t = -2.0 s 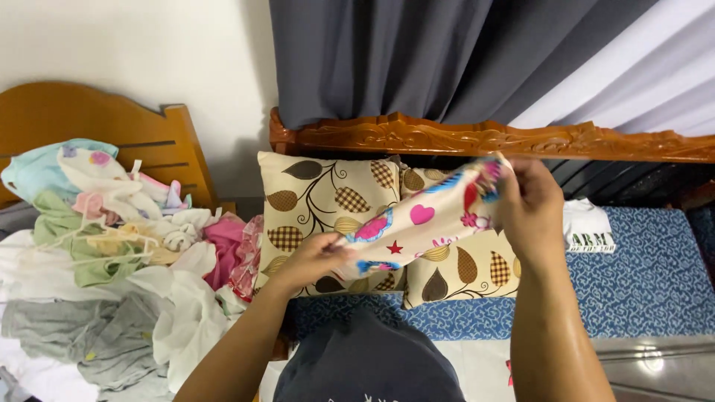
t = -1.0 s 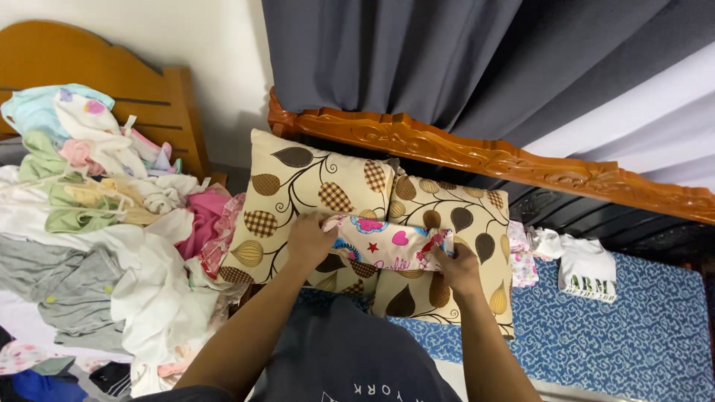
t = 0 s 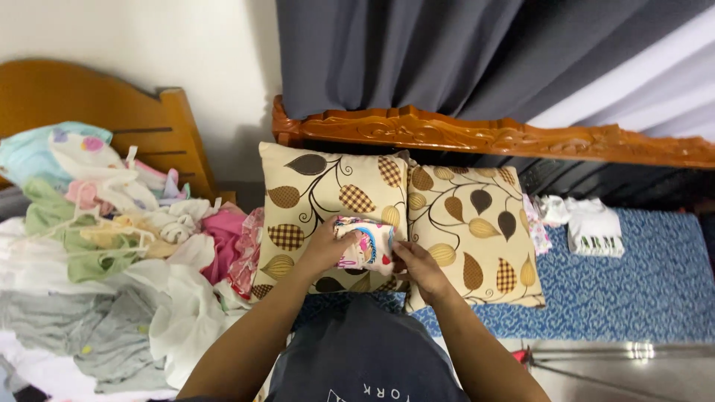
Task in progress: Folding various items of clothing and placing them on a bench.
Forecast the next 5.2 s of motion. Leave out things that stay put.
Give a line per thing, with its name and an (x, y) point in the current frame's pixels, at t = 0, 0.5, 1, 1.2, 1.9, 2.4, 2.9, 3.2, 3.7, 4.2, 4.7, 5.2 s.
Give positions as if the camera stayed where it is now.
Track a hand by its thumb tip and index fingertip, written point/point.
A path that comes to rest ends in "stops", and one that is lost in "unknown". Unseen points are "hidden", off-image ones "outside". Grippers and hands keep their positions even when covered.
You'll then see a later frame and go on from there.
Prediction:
cream garment with pink and blue cartoon print: (365, 245) (371, 276) (466, 339) (525, 391) outside (676, 345) (682, 288) (649, 269) (568, 223) (536, 215) (549, 220) (549, 220)
left hand: (359, 235)/(355, 222) (362, 263)/(366, 247) (441, 366)/(455, 304) (508, 386)/(497, 360) (625, 396)/(630, 370) (650, 339)/(649, 314) (656, 292)/(647, 282) (629, 272)/(618, 265) (557, 226)/(546, 224) (534, 224)/(513, 213) (581, 256)/(570, 252) (553, 287)/(548, 288)
right hand: (396, 246)/(392, 247) (408, 266)/(390, 257) (469, 342)/(458, 325) (545, 376)/(529, 357) outside (682, 365)/(701, 348) (693, 300)/(673, 287) (660, 272)/(646, 265) (578, 227)/(580, 235) (548, 217)/(547, 214) (578, 257)/(568, 259) (579, 272)/(566, 272)

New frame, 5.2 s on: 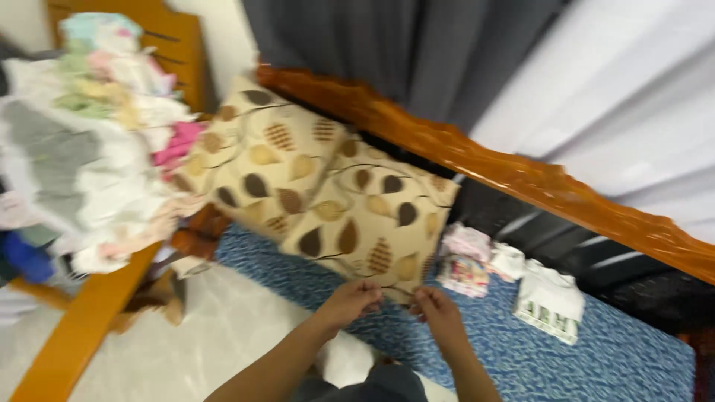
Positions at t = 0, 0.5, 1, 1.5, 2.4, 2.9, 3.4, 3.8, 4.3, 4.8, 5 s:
plain white garment: (123, 201) (123, 201) (123, 201) (123, 201) (80, 139) (130, 140) (218, 127) (283, 179) (276, 9) (290, 145) (263, 160)
left hand: (378, 292)/(381, 295) (254, 299)/(259, 292) (176, 266)/(182, 261) (98, 196)/(107, 196) (1, 95)/(9, 84) outside (91, 48)/(70, 8) (175, 111)/(181, 116) outside (26, 67)/(89, 87) (127, 88)/(158, 85)
right hand: (421, 295)/(414, 294) (317, 285)/(312, 285) (259, 222)/(257, 226) (163, 153)/(165, 158) (89, 115)/(103, 94) (114, 101)/(121, 100) (238, 106)/(237, 106) (282, 134)/(301, 121) (426, 27)/(447, 31) (452, 51)/(450, 60) (369, 50)/(369, 53)

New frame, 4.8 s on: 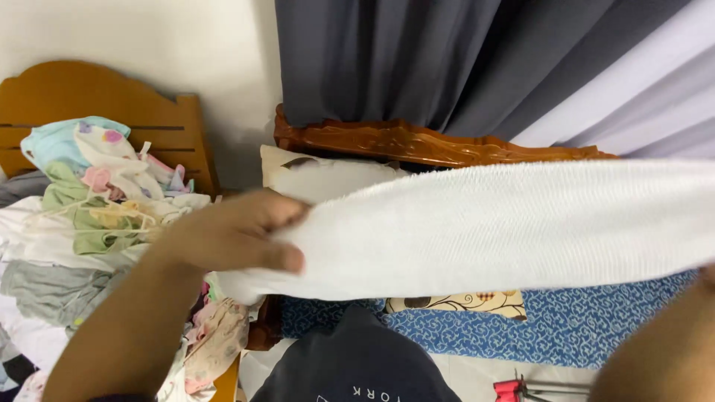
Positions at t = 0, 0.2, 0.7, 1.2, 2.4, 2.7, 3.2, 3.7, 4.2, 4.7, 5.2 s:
plain white garment: (480, 229) (416, 236) (352, 214) (291, 160) (341, 90) (392, 101) (464, 195) (490, 198) (499, 191) (476, 139) (463, 121)
left hand: (300, 264)/(321, 249) (339, 231)/(334, 208) (337, 158)/(355, 168) (210, 65)/(206, 138) (52, 11)/(89, 1) (142, 14)/(164, 8) (312, 145)/(319, 153) (413, 234)/(414, 247) (444, 227)/(438, 224) (373, 141)/(378, 148) (333, 65)/(336, 30)
right hand: (710, 142)/(679, 139) (554, 128)/(537, 125) (416, 234)/(395, 240) (421, 168)/(403, 184) (466, 10)/(445, 6) (495, 35)/(468, 28) (496, 112)/(485, 127) (589, 119)/(570, 123) (666, 100)/(644, 102) (700, 87)/(683, 93) (661, 75)/(661, 58)

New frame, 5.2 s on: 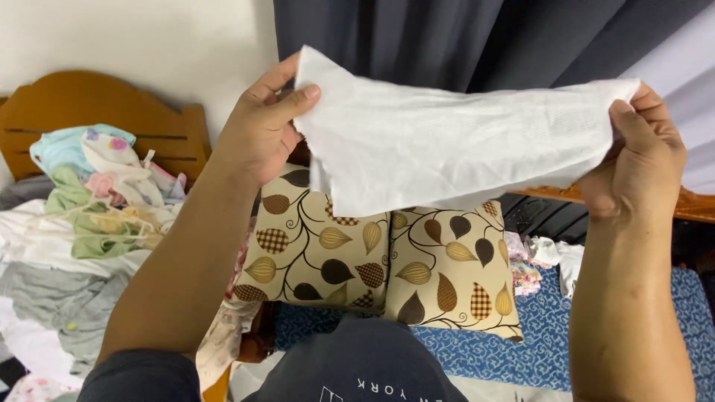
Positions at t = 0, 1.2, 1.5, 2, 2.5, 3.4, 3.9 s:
plain white garment: (452, 140) (442, 177) (461, 183) (543, 277) (464, 235) (332, 220) (310, 199)
left hand: (311, 88)/(315, 56) (321, 145)/(328, 130) (344, 128)/(340, 128) (301, 260)/(332, 203) (466, 106)/(458, 107) (298, 170)/(297, 166) (280, 254)/(289, 250)
right hand: (624, 100)/(622, 85) (596, 143)/(589, 130) (611, 142)/(613, 142) outside (477, 57)/(465, 71) (393, 184)/(411, 185) (377, 251)/(362, 238)

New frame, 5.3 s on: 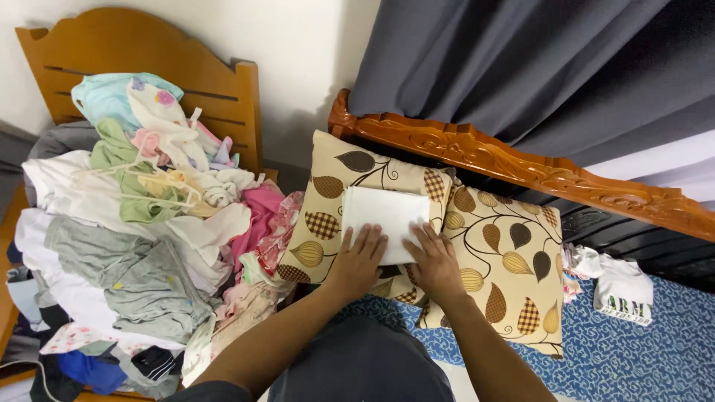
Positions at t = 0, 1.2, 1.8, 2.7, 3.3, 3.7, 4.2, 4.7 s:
plain white garment: (385, 221) (405, 296) (553, 387) outside outside outside (669, 329) (606, 291)
left hand: (378, 270)/(382, 237) (380, 267)/(398, 278) (505, 320)/(536, 336) outside (654, 381)/(646, 375) (708, 373)/(705, 356) (647, 328)/(626, 312) (625, 318)/(613, 314)
right hand: (414, 264)/(405, 241) (439, 281)/(441, 263) outside/(579, 393) outside outside outside/(690, 384) (664, 337)/(650, 332) (604, 299)/(598, 298)

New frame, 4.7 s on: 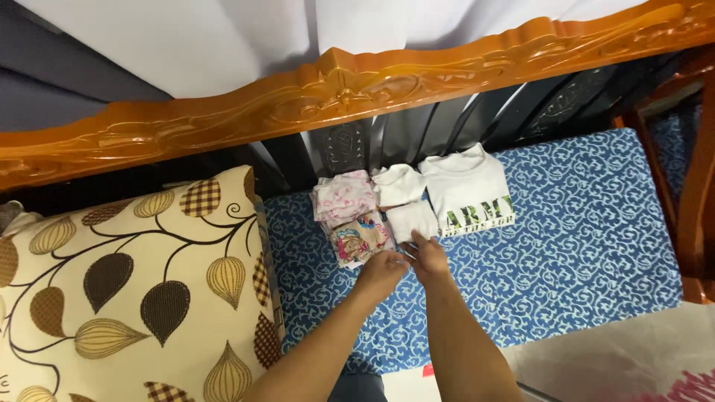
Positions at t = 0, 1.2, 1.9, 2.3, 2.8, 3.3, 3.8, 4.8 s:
plain white garment: (412, 221) (418, 236) (418, 236) hidden hidden hidden hidden hidden
left hand: (407, 265)/(402, 261) outside outside outside outside outside unknown
right hand: (415, 233)/(415, 232) (318, 353)/(314, 351) outside outside outside outside unknown

